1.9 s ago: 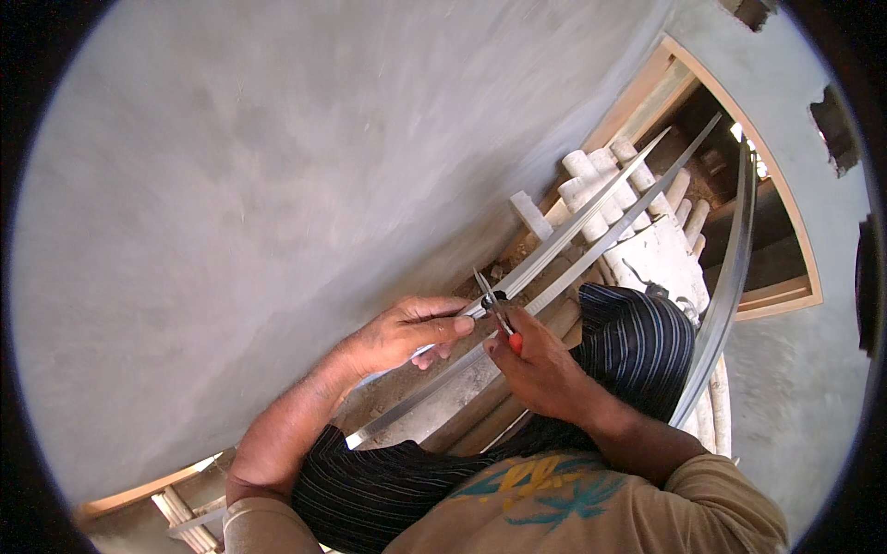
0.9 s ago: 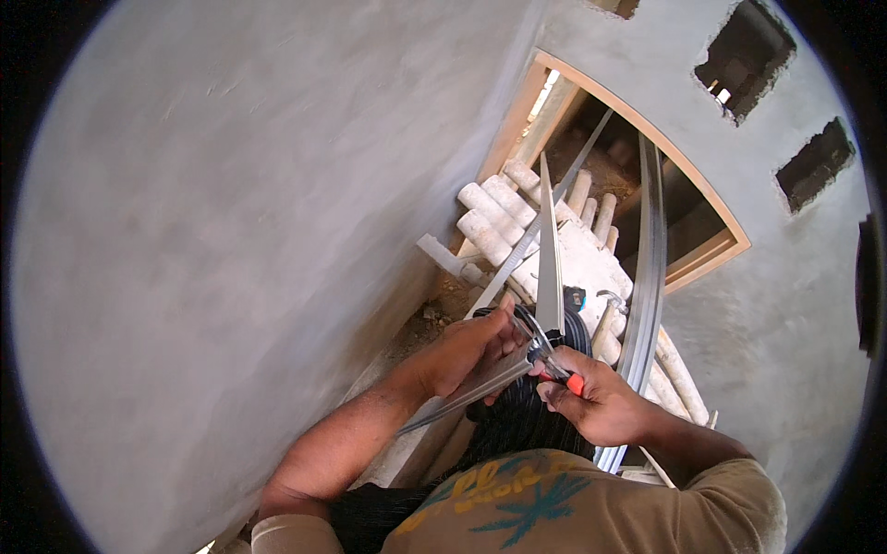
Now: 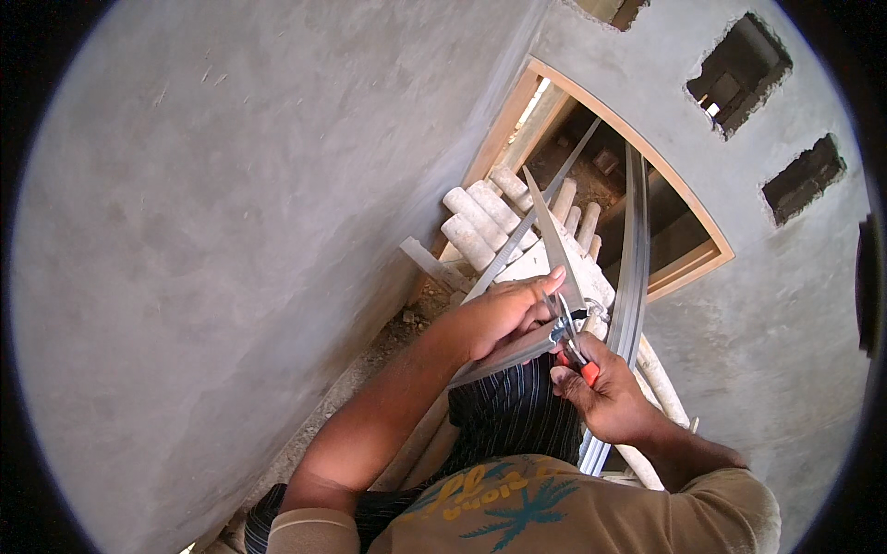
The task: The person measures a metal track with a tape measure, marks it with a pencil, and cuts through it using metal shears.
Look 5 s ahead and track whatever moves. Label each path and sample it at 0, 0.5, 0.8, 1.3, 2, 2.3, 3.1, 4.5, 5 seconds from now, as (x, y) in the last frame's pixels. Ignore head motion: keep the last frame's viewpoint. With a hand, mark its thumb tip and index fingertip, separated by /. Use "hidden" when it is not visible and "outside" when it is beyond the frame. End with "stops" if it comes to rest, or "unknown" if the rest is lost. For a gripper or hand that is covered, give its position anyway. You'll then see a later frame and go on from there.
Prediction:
red-handled metal shears: (571, 345) (579, 337) (574, 338) (566, 340) (618, 326) (561, 247) (568, 225) (557, 224) (555, 224)
long silver metal track: (554, 247) (559, 244) (555, 244) (553, 245) (542, 239) (535, 236) (536, 229) (524, 225) (522, 224)
shorter silver metal track piece: (492, 363) (508, 351) (506, 355) (497, 361) (473, 347) (451, 347) (329, 319) (304, 389) (301, 403)
left hand: (556, 273)/(556, 315) (572, 267)/(576, 286) (567, 275)/(571, 292) (559, 271)/(572, 293) (545, 265)/(558, 290) (529, 255)/(537, 291) (291, 275)/(308, 289) (262, 346)/(278, 356) (251, 379)/(262, 383)
right hand: (553, 373)/(553, 358) (553, 374)/(564, 355) (547, 382)/(557, 362) (547, 388)/(548, 372) (595, 363)/(579, 334) (553, 277)/(535, 233) (531, 244)/(536, 221) (515, 245)/(524, 219) (518, 246)/(523, 219)

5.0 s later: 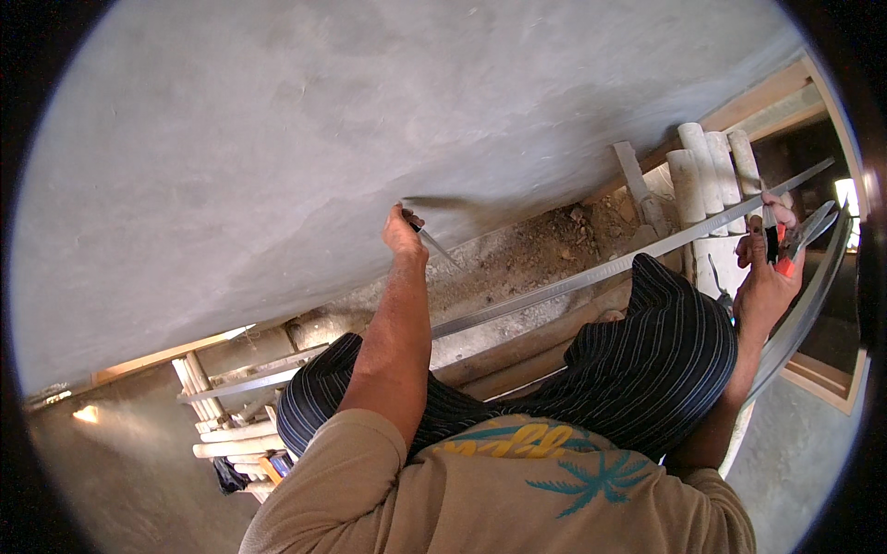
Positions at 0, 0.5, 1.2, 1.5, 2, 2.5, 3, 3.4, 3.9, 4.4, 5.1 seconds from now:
red-handled metal shears: (796, 242) (790, 234) (769, 223) (763, 196) (772, 208) (734, 178) (741, 174) (571, 170) (686, 161) (718, 191) (701, 268)
long silver metal track: (768, 213) (763, 206) (743, 194) (744, 169) (745, 194) (764, 173) (791, 182) (779, 195) (754, 153) (699, 108) hidden
shorter silver metal track piece: (435, 245) (419, 257) (364, 258) (321, 264) (477, 307) stops
left hand: (395, 202)/(405, 209) (370, 233)/(384, 236) (364, 225)/(380, 232) (341, 229)/(356, 231) (308, 285)/(301, 282) (357, 287)/(358, 294) (516, 220)/(522, 206) (648, 216)/(637, 135) (559, 96)/(537, 78) (406, 32)/(402, 30) unknown
right hand: (752, 233)/(771, 209) (750, 238)/(766, 204) (753, 219)/(755, 215) (754, 196)/(752, 206) (742, 208)/(747, 201) (708, 178)/(727, 158) (715, 174)/(735, 154) (588, 225)/(607, 181) (650, 177)/(682, 110) (699, 203)/(720, 159) (699, 294)/(703, 267)

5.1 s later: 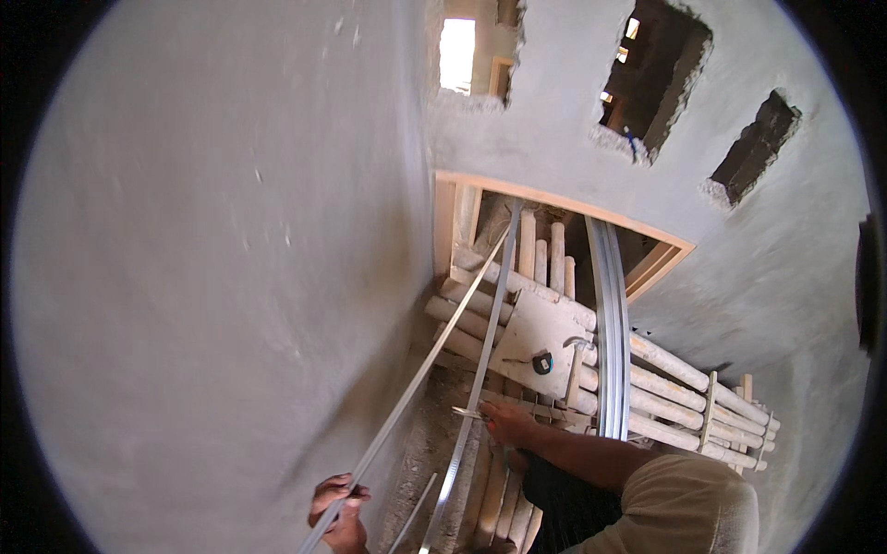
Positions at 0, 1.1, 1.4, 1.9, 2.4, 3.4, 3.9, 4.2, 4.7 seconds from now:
red-handled metal shears: (481, 415) (502, 421) (471, 475) (434, 528) (438, 502) outside hidden hidden hidden
long silver metal track: (419, 377) outside hidden hidden hidden outside hidden hidden hidden
right hand: (490, 426)/(482, 412) (464, 391)/(475, 416) (437, 429)/(451, 447) (406, 512)/(409, 509) (416, 486)/(417, 478) outside unknown

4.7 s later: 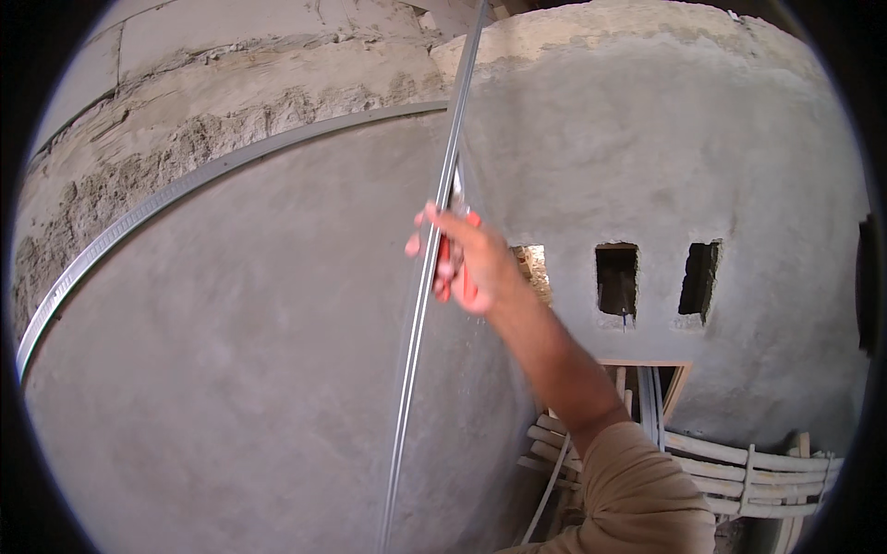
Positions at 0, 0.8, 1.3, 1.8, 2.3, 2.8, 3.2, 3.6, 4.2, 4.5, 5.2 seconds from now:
red-handled metal shears: (459, 235) (690, 304) (706, 503) (696, 497) (693, 514) (692, 535) (674, 544) (673, 553) outside (730, 533) (768, 539)
long silver metal track: (428, 270) (518, 385) (506, 382) (513, 330) (556, 274) (614, 246) (666, 231) (709, 204) (736, 268) (759, 278) (779, 296)
left hand: outside outside (492, 510)/(481, 518) (523, 430)/(511, 444) (567, 371)/(557, 384) (630, 307)/(621, 321) (690, 309)/(681, 322) (738, 341)/(728, 350) (766, 356)/(755, 358) (772, 429)/(763, 443) (783, 438)/(778, 440)
right hand: (437, 208)/(430, 224) (673, 296)/(670, 305) (691, 506)/(690, 505) (680, 502)/(683, 501) (678, 522)/(688, 516) (677, 535)/(685, 537) (657, 542)/(664, 547) outside/(669, 553) outside (713, 550)/(724, 545) (754, 541)/(776, 527)

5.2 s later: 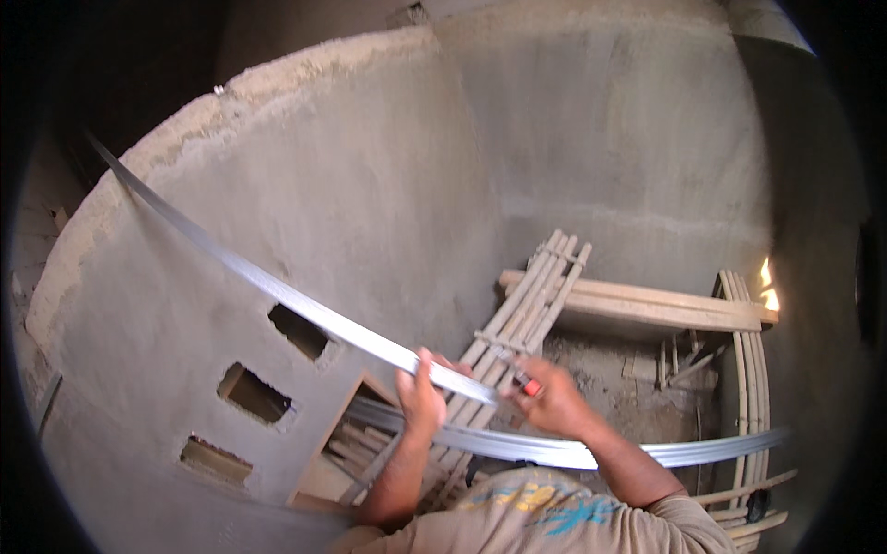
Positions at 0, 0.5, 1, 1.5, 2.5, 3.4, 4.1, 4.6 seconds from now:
red-handled metal shears: (520, 377) (529, 420) (503, 422) (499, 428) (508, 421) (494, 422) (494, 422) (493, 414)
long silver metal track: (305, 306) (291, 296) (294, 303) (292, 308) (306, 326) (303, 331) (307, 335) (312, 330)
left hand: (422, 352)/(425, 355) (317, 300)/(341, 313) (313, 298)/(340, 318) (312, 306)/(338, 325) (382, 356)/(411, 366) (380, 366)/(411, 370) (379, 368)/(410, 372) (389, 361)/(419, 365)
right hand: (510, 394)/(512, 367) (520, 429)/(519, 423) (493, 431)/(500, 431) (491, 436)/(498, 435) (506, 434)/(504, 429) (496, 430)/(495, 424) (499, 430)/(495, 425) (507, 420)/(502, 416)

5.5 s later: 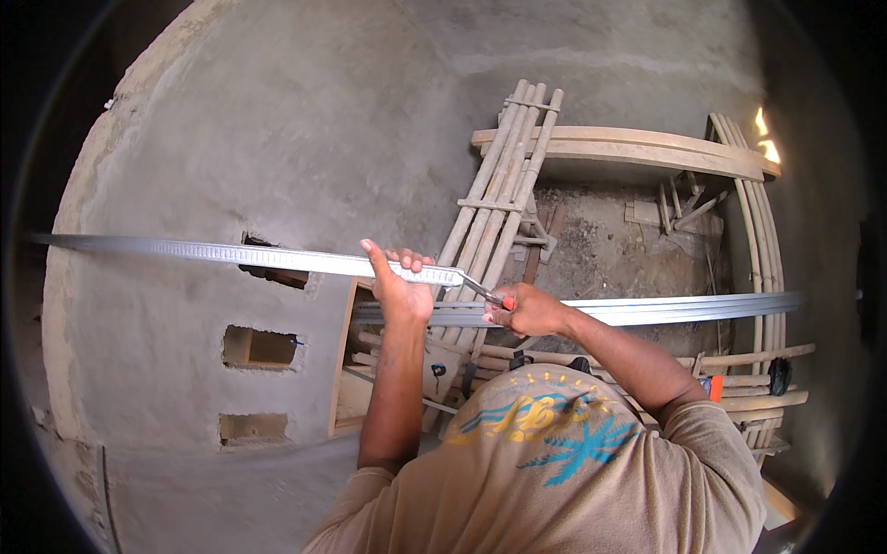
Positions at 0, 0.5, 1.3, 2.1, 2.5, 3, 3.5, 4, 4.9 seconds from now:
red-handled metal shears: (492, 296) (497, 296) (497, 299) (495, 313) (508, 313) (503, 304) (502, 300) (508, 309) (507, 301)
long silver metal track: (270, 258) (273, 261) (274, 263) (274, 281) (274, 284) (275, 281) (274, 280) (280, 273) (284, 269)
left hand: (360, 243)/(392, 262) (358, 247)/(392, 265) (357, 249)/(392, 267) (354, 271)/(390, 286) (358, 273)/(392, 294) (361, 269)/(393, 291) (372, 270)/(394, 289) (387, 270)/(396, 282) (388, 263)/(397, 277)
right hand: (489, 319)/(501, 320) (492, 314)/(504, 313) (491, 317)/(502, 314) (491, 336)/(496, 325) (512, 340)/(515, 328) (510, 327)/(511, 317) (510, 323)/(508, 310) (513, 333)/(519, 325) (511, 324)/(515, 317)

